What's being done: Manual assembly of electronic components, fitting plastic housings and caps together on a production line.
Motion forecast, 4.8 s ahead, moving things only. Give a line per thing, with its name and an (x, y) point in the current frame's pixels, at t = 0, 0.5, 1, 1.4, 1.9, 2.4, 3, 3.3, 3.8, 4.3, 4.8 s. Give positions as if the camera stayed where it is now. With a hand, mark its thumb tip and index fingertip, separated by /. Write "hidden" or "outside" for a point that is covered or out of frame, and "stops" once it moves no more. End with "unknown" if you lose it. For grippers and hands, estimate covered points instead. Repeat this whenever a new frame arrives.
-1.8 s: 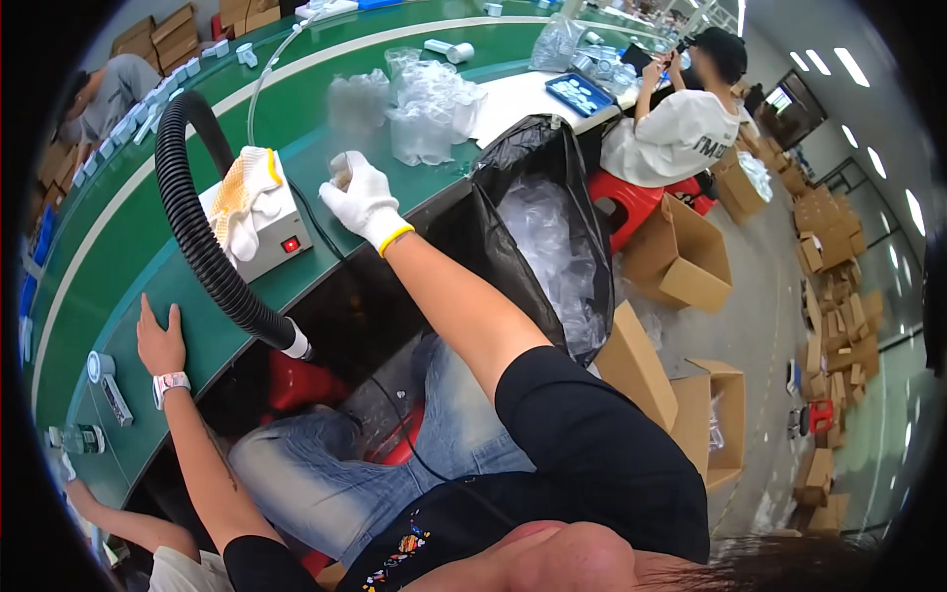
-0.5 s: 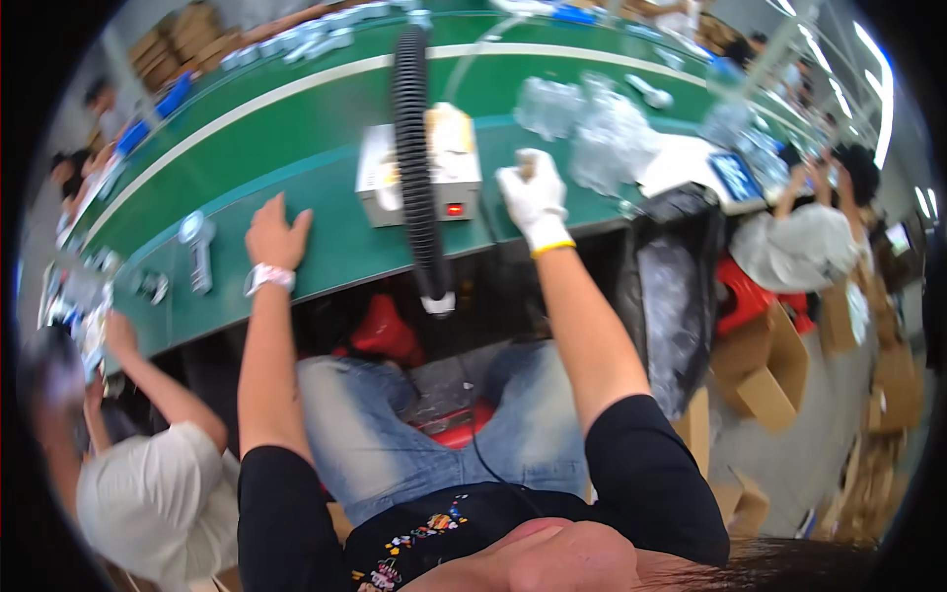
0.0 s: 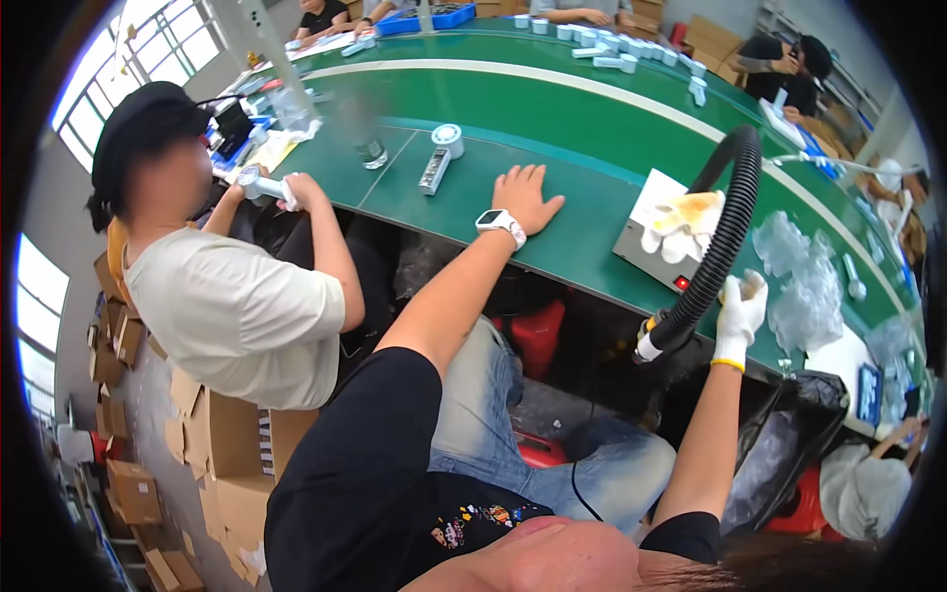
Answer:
light blue handheld fan: (266, 186) (266, 186) (266, 186) (266, 186) (266, 186) (266, 186) (412, 151) (421, 144) (462, 156) (463, 151) (464, 148)

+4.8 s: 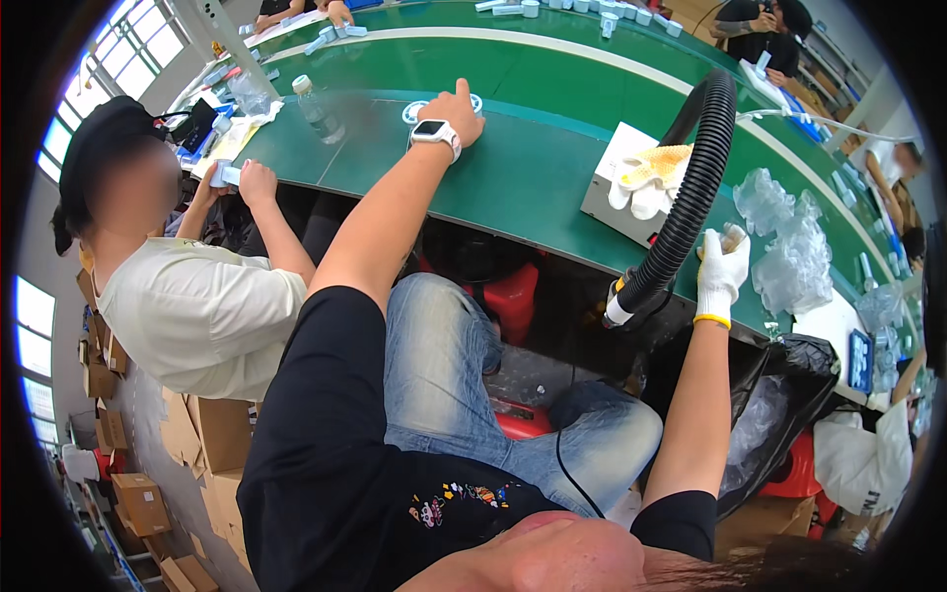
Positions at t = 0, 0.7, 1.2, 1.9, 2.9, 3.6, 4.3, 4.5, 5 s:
light blue handheld fan: (417, 114) (579, 325) (601, 353) (588, 321) (561, 331) (545, 426) (592, 172) (597, 105) (597, 105)
clear plastic handle cover: (732, 238) hidden hidden (589, 400) (577, 374) (550, 440) hidden hidden hidden
clear plastic handle cover: hidden hidden hidden hidden hidden hidden (764, 263) (705, 316) (577, 331)
small clear plastic bag: hidden hidden hidden hidden hidden hidden (761, 263) (702, 316) (571, 330)
left hand: (481, 122)/(460, 88) (598, 285)/(601, 281) (628, 340)/(623, 307) (598, 295)/(599, 281) (557, 311)/(563, 299) (532, 448)/(549, 415) (556, 86)/(554, 68) (550, 130)/(548, 113) (561, 296)/(583, 296)
right hand: (710, 228)/(725, 226) (736, 254)/(740, 246) (580, 383)/(593, 367) (576, 411)/(610, 378) (566, 378)/(595, 349) (538, 450)/(546, 434) (766, 263)/(781, 259) (711, 337)/(721, 330) (558, 336)/(573, 315)

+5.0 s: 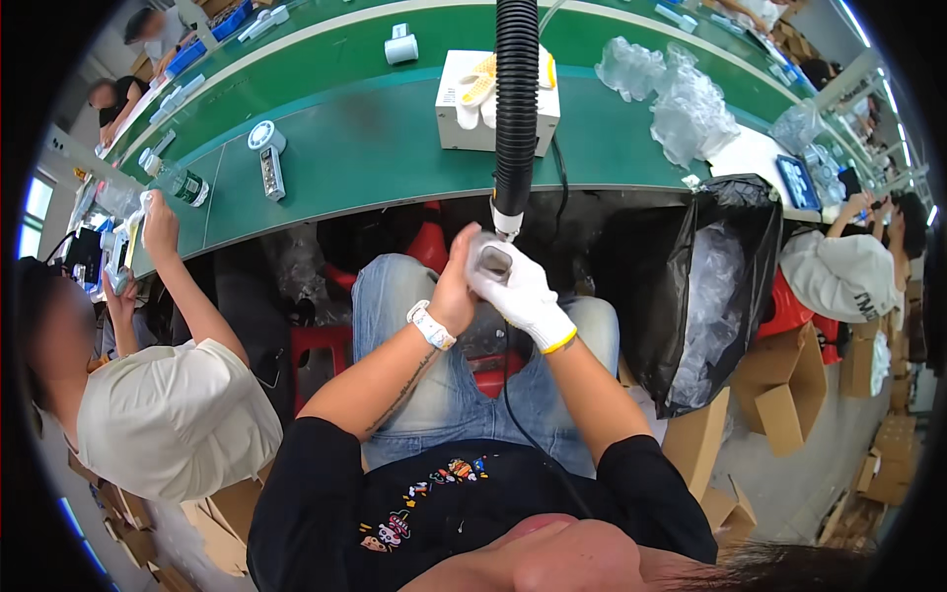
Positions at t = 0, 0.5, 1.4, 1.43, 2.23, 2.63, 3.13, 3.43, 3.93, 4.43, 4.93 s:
light blue handheld fan: (269, 158) (269, 158) (269, 158) (262, 144) (469, 244) (471, 250) (479, 257) (458, 257) (454, 272) (493, 393) (406, 263)
clear plastic handle cover: (493, 262) (489, 263) (506, 248) (508, 247) (517, 318) (505, 324) (501, 297) (505, 318) (510, 354) (516, 389) (452, 270)
small clear plastic bag: (487, 263) (522, 299) hidden hidden hidden hidden hidden hidden hidden hidden hidden
left hand: (461, 236)/(485, 226) (484, 231)/(490, 230) (292, 149)/(265, 144) (287, 153)/(263, 147) (474, 238)/(488, 236) (485, 257)/(491, 246) (494, 295)/(469, 226) (472, 268)/(435, 208) (437, 247)/(439, 223) (502, 404)/(499, 362) (375, 289)/(369, 245)
right hand: (475, 274)/(482, 248) (609, 256)/(605, 243) (525, 261)/(490, 258) (521, 261)/(492, 256) (521, 328)/(523, 321) (510, 315)/(506, 303) (525, 281)/(493, 273) (515, 281)/(472, 283) (496, 316)/(491, 284) (513, 392)/(512, 373) (581, 260)/(589, 217)

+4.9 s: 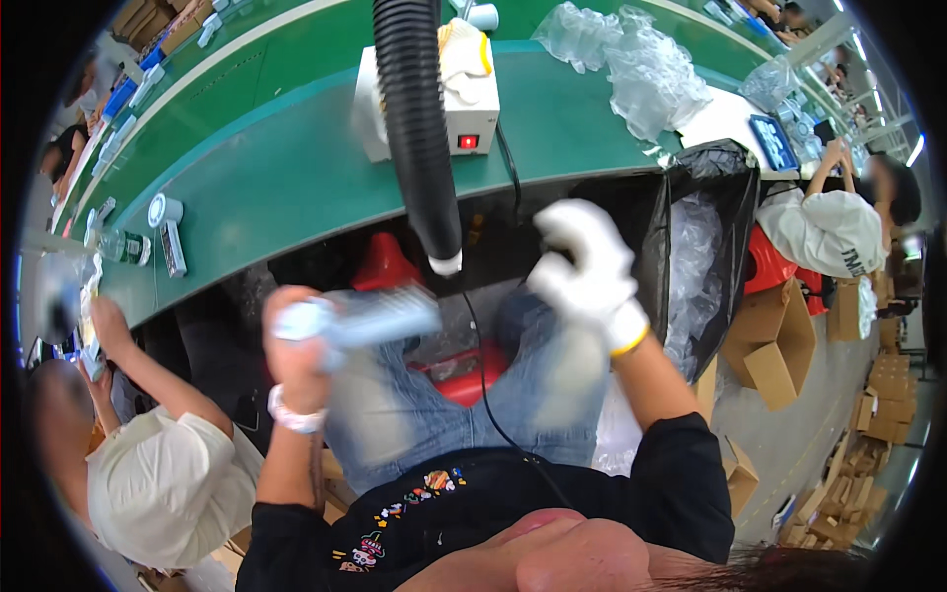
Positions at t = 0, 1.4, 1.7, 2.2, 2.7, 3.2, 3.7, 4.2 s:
light blue handheld fan: (343, 324) (318, 52) (318, 52) (318, 52) (318, 52) hidden hidden hidden
light blue handheld fan: hidden (146, 242) (146, 242) (146, 242) (373, 267) (440, 312) (398, 328) (459, 420)
clear plastic handle cover: hidden (444, 297) (442, 267) (451, 283) (469, 300) (469, 326) (479, 359) (489, 392)
small clear plastic bag: hidden (451, 332) (486, 306) (443, 340) stops
left hand: (322, 348)/(309, 295) (446, 288)/(445, 261) (412, 263)/(423, 263) (219, 210)/(184, 207) (398, 234)/(405, 211) (433, 270)/(418, 229) (389, 284)/(411, 259) (483, 418)/(468, 389)
right hand: (541, 273)/(544, 225) (451, 321)/(447, 282) (491, 312)/(511, 271) (443, 307)/(443, 258) (458, 328)/(467, 269) (473, 297)/(472, 264) (453, 332)/(451, 278) (489, 396)/(485, 372)

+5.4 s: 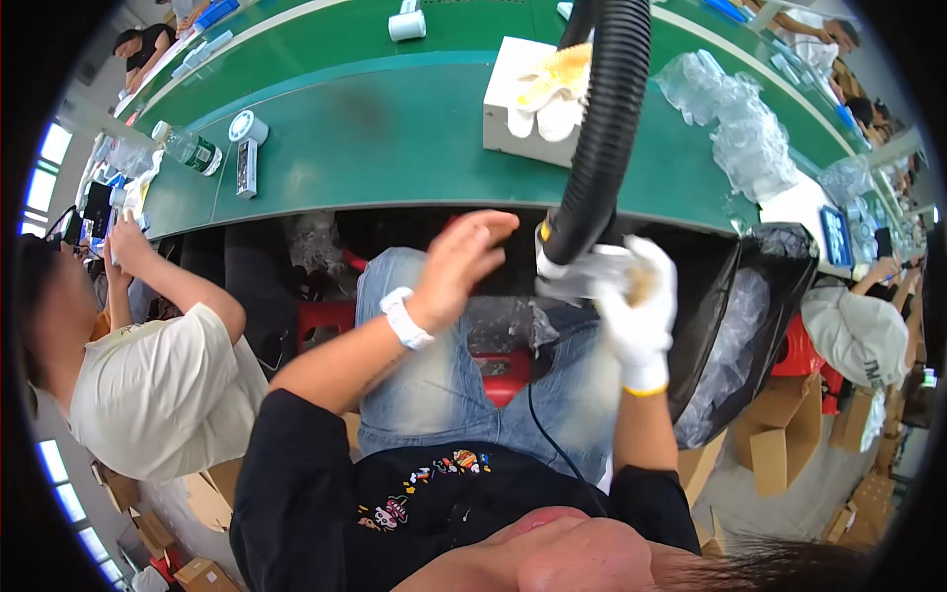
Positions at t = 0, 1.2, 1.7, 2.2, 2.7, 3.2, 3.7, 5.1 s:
light blue handheld fan: (247, 149) (247, 149) (401, 170) (537, 279) (503, 275) (501, 420) (440, 257) (444, 18)
clear plastic handle cover: (604, 274) (547, 273) (530, 274) (545, 316) (537, 362) (526, 410) (483, 248) hidden
left hand: (482, 213)/(503, 203) (372, 175)/(353, 152) (410, 173)/(409, 148) (532, 276)/(527, 236) (491, 248)/(486, 212) (508, 425)/(513, 409) (393, 260)/(382, 226) (510, 261)/(521, 235)
right hand: (601, 281)/(631, 240) (516, 289)/(532, 250) (522, 304)/(546, 253) (534, 320)/(565, 277) (555, 299)/(515, 289) (516, 410)/(519, 389) (608, 265)/(625, 234) (510, 301)/(518, 263)

